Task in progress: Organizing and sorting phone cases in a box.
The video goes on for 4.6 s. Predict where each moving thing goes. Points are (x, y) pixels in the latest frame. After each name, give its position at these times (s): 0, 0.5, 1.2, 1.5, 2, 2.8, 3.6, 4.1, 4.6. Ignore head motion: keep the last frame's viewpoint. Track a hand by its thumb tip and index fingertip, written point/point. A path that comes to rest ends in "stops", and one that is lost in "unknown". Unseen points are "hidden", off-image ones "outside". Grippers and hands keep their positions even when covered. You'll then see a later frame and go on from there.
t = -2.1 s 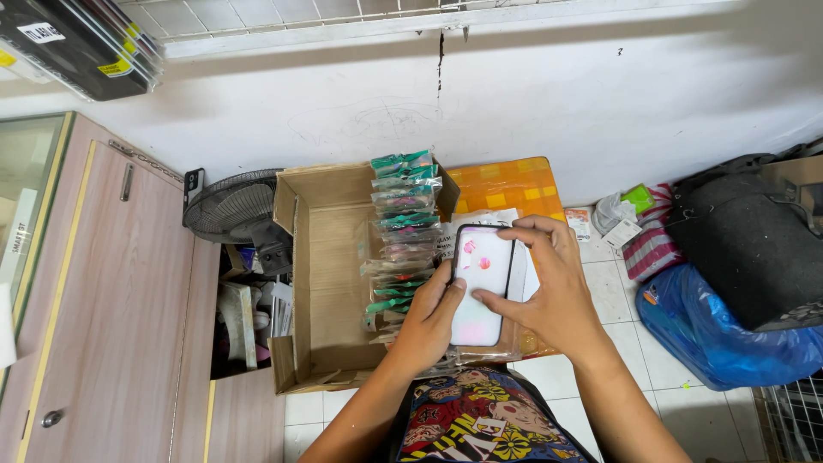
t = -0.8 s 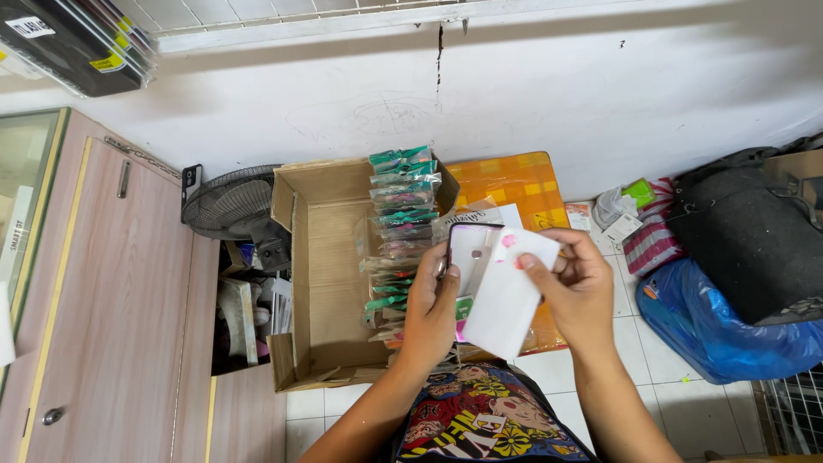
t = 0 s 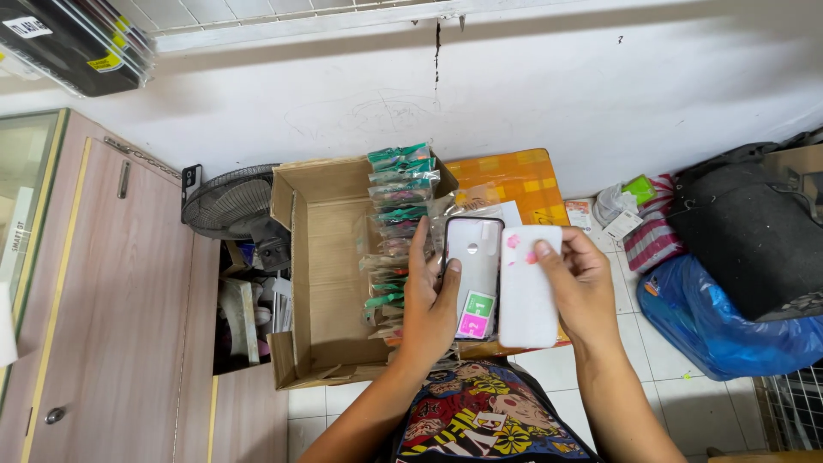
dark-rimmed phone case with green and pink wipes: (472, 278) (467, 281) (508, 239) (518, 220) stops
white foam insert with pink marks: (529, 286) (545, 276) (551, 285) (555, 258) (518, 277) (348, 324) (337, 325) stops
black-rimmed phone case with red tab: hidden hidden hidden hidden hidden hidden (439, 365) (454, 327) (453, 246)
clear plastic sleeve with barcode: hidden hidden hidden hidden hidden hidden (439, 365) (458, 319) (447, 227)
thin white foam insert: hidden hidden hidden hidden hidden hidden hidden (454, 327) (453, 246)
left hand: (457, 262)/(426, 219) (448, 259)/(449, 245) (453, 266)/(427, 226) (442, 278)/(433, 247) (499, 306)/(486, 268) (354, 336)/(335, 325) (445, 391)/(432, 347) (438, 330)/(426, 324) (434, 265)/(439, 228)
right hand: (536, 249)/(536, 241) (569, 234)/(561, 230) (520, 250)/(521, 252) (528, 222)/(539, 218) (527, 220)/(531, 222) (444, 366)/(444, 345) (448, 370)/(453, 360) (518, 289)/(521, 271) (480, 290)/(472, 276)

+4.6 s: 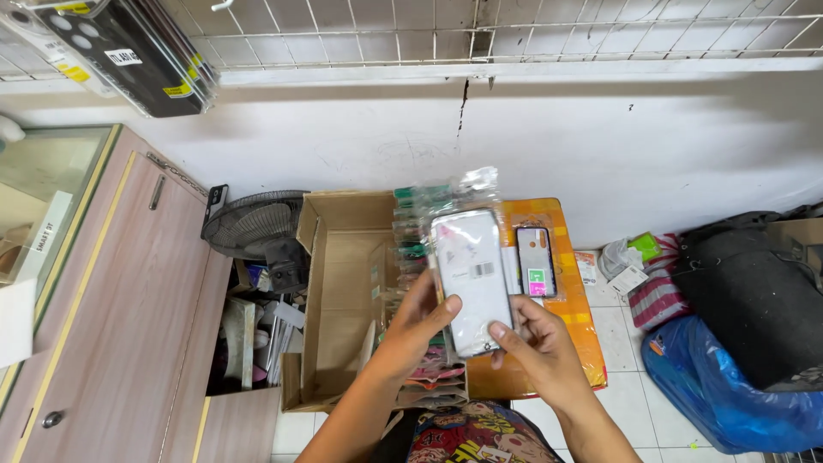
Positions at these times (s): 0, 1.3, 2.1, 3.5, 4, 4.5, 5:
black-rimmed phone case with red tab: (472, 282) (433, 273) (476, 330) (499, 318) (449, 283) (412, 283) (484, 301)
clear plastic sleeve with barcode: (467, 264) (428, 268) (353, 253) (492, 246) (437, 220) (395, 243) (476, 241)
thin white foam insert: (472, 282) (434, 274) (478, 331) (504, 319) (509, 311) (402, 325) (402, 325)
left hand: (455, 299)/(459, 264) (384, 246)/(443, 231) (332, 258)/(376, 211) (467, 282)/(519, 294) (403, 263)/(464, 259) (348, 267)/(431, 250) (467, 284)/(482, 277)
right hand: (495, 327)/(488, 312) (485, 352)/(476, 339) (530, 369)/(523, 361) (497, 326)/(526, 268) (553, 300)/(574, 290) (448, 337)/(448, 302) (493, 329)/(493, 331)

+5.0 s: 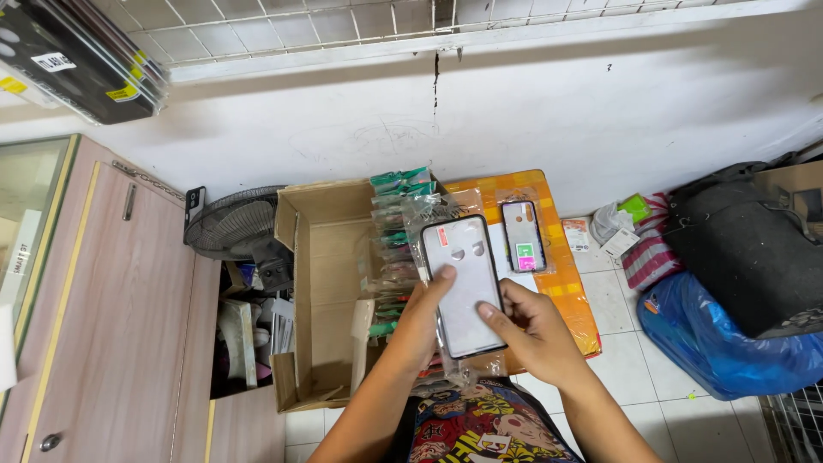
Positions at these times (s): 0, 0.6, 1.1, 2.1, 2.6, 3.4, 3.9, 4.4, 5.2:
black-rimmed phone case with red tab: (465, 286) (528, 233) (531, 239) (523, 213) stops
clear plastic sleeve with barcode: (453, 225) (524, 217) (524, 222) (518, 209) stops
black-rimmed bluish phone case: hidden hidden hidden hidden (437, 353) (465, 315) (440, 268) (447, 313) (456, 300)
clear plastic sleeve with pink label: hidden hidden hidden hidden (437, 353) (473, 268) (403, 224) (314, 240) (430, 224)
plain white foam insert: hidden hidden hidden hidden hidden (465, 315) (440, 268) (447, 313) (456, 301)
left hand: (449, 269)/(466, 260) (443, 269)/(422, 226) (413, 276)/(421, 264) (431, 405)/(428, 386) (431, 365)/(422, 357) (444, 292)/(437, 270) (427, 270)/(420, 243) (340, 245)/(348, 210) (421, 265)/(468, 248)
right hand: (479, 312)/(480, 314) (542, 247)/(539, 239) (534, 245)/(554, 245) (520, 261)/(521, 228) (483, 341)/(478, 309) (490, 291)/(489, 279) (479, 321)/(476, 315) (500, 345)/(493, 345) (517, 311)/(530, 308)

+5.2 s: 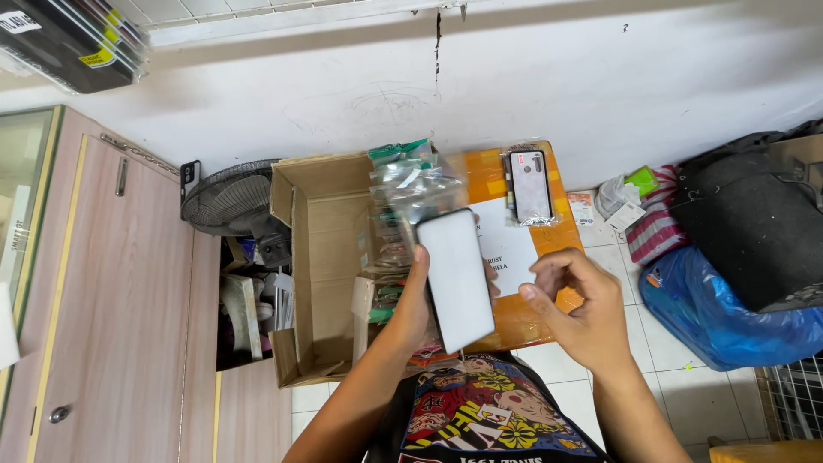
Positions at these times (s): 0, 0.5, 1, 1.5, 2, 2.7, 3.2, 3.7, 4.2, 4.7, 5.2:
black-rimmed bluish phone case: (455, 279) (473, 299) (475, 308) (465, 307) (470, 309) (458, 295) (462, 289) (337, 261) (400, 264) (468, 237) (455, 257)
clear plastic sleeve with pink label: (428, 199) (471, 205) (480, 216) (466, 214) (474, 213) (452, 203) (465, 207) (264, 187) (351, 180) (397, 219) (438, 193)
plain white foam insert: (455, 280) (473, 302) (474, 311) (466, 310) (471, 311) (459, 297) (463, 311) (462, 244) (352, 313) stops
left hand: (418, 244)/(468, 225) (439, 252)/(487, 268) (447, 260)/(497, 284) (437, 257)/(487, 285) (447, 260)/(490, 290) (427, 250)/(476, 268) (436, 252)/(483, 275) (269, 247)/(353, 215) (334, 236)/(412, 209) (421, 239)/(429, 219) (448, 246)/(441, 217)
right hand: (519, 290)/(533, 287) (484, 292)/(491, 240) (474, 294)/(501, 255) (478, 291)/(482, 247) (479, 283)/(492, 253) (469, 293)/(471, 231) (475, 284)/(499, 259) (506, 238)/(536, 215) (470, 275)/(463, 275) (503, 281)/(527, 306) (483, 297)/(525, 316)

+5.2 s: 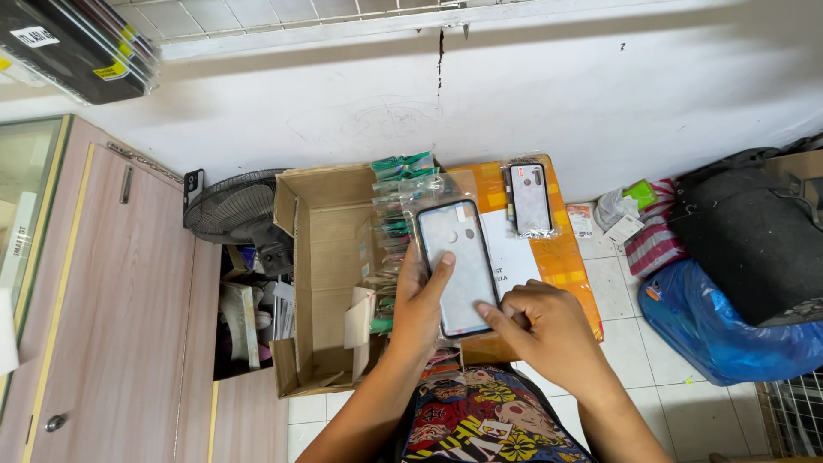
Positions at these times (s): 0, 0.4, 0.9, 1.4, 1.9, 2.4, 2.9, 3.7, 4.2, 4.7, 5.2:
black-rimmed bluish phone case: (458, 268) (461, 274) (529, 203) (525, 202) (526, 195) stops
clear plastic sleeve with pink label: (441, 206) (450, 207) (527, 179) stops
left hand: (450, 257)/(443, 228) (458, 266)/(445, 233) (432, 284)/(431, 252) (434, 396)/(427, 374) (431, 361)/(428, 358) (423, 370)/(418, 366) (421, 336)/(406, 330) (410, 359)/(405, 351) (425, 352)/(417, 341) (401, 377)/(411, 355) (403, 388)/(419, 348)
right hand: (485, 307)/(526, 326) (484, 306)/(492, 290) (542, 210)/(550, 212) (542, 210)/(561, 204) (470, 313)/(474, 304) (446, 368)/(444, 355) (445, 358)/(447, 326) (431, 370)/(427, 348) (435, 370)/(440, 352) (443, 367)/(455, 360) (441, 374)/(430, 360)

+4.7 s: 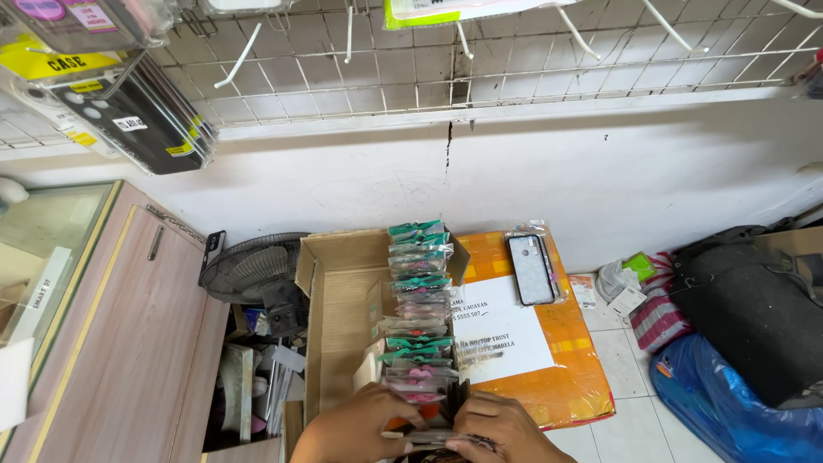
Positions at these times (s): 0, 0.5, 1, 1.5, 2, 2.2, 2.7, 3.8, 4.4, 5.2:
packaged floral phone case: (431, 439) (432, 443) (442, 441) (441, 456) (450, 456) (457, 442) (531, 330) (527, 325) (492, 367) (432, 328)
left hand: (406, 455)/(417, 431) outside/(424, 424) outside/(412, 425) (420, 432)/(430, 392) (420, 402)/(434, 361) (423, 389)/(435, 359) (438, 383)/(447, 357) (476, 344)/(466, 342) (482, 345)/(494, 322) (378, 289)/(426, 261)
right hand: (450, 446)/(462, 439) (447, 454)/(437, 438) (450, 451)/(449, 435) outside/(445, 446) outside/(445, 447) (461, 449)/(472, 443) (555, 324)/(571, 287) (564, 327)/(561, 306) (504, 357)/(506, 330) (503, 393)/(497, 385)

